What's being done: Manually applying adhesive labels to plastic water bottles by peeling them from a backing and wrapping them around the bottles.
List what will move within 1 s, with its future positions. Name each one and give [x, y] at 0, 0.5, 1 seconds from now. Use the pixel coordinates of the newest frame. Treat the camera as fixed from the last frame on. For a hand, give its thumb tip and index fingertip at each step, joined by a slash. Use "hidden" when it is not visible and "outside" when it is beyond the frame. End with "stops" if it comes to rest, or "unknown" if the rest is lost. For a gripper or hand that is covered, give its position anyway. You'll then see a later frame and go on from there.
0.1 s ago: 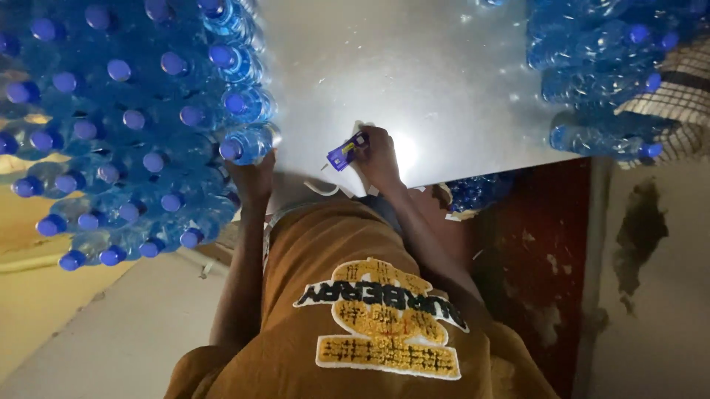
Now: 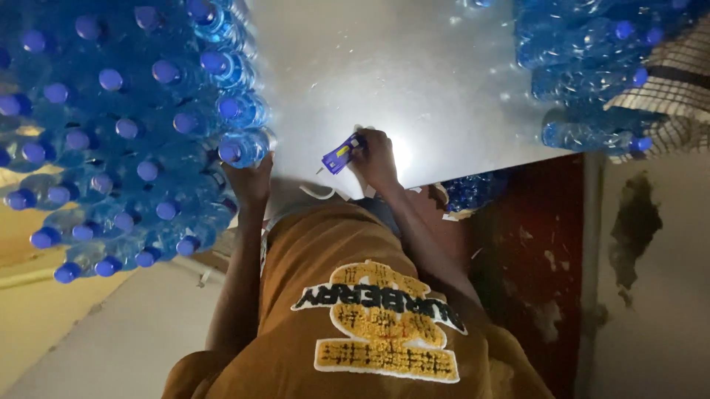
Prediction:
purple label strip with white backing: [342, 155] [340, 159] [348, 170]
left hand: [273, 151]/[233, 141] [289, 184]/[283, 184] [380, 143]/[373, 159]
right hand: [352, 153]/[358, 130] [356, 142]/[355, 137] [381, 160]/[370, 166]

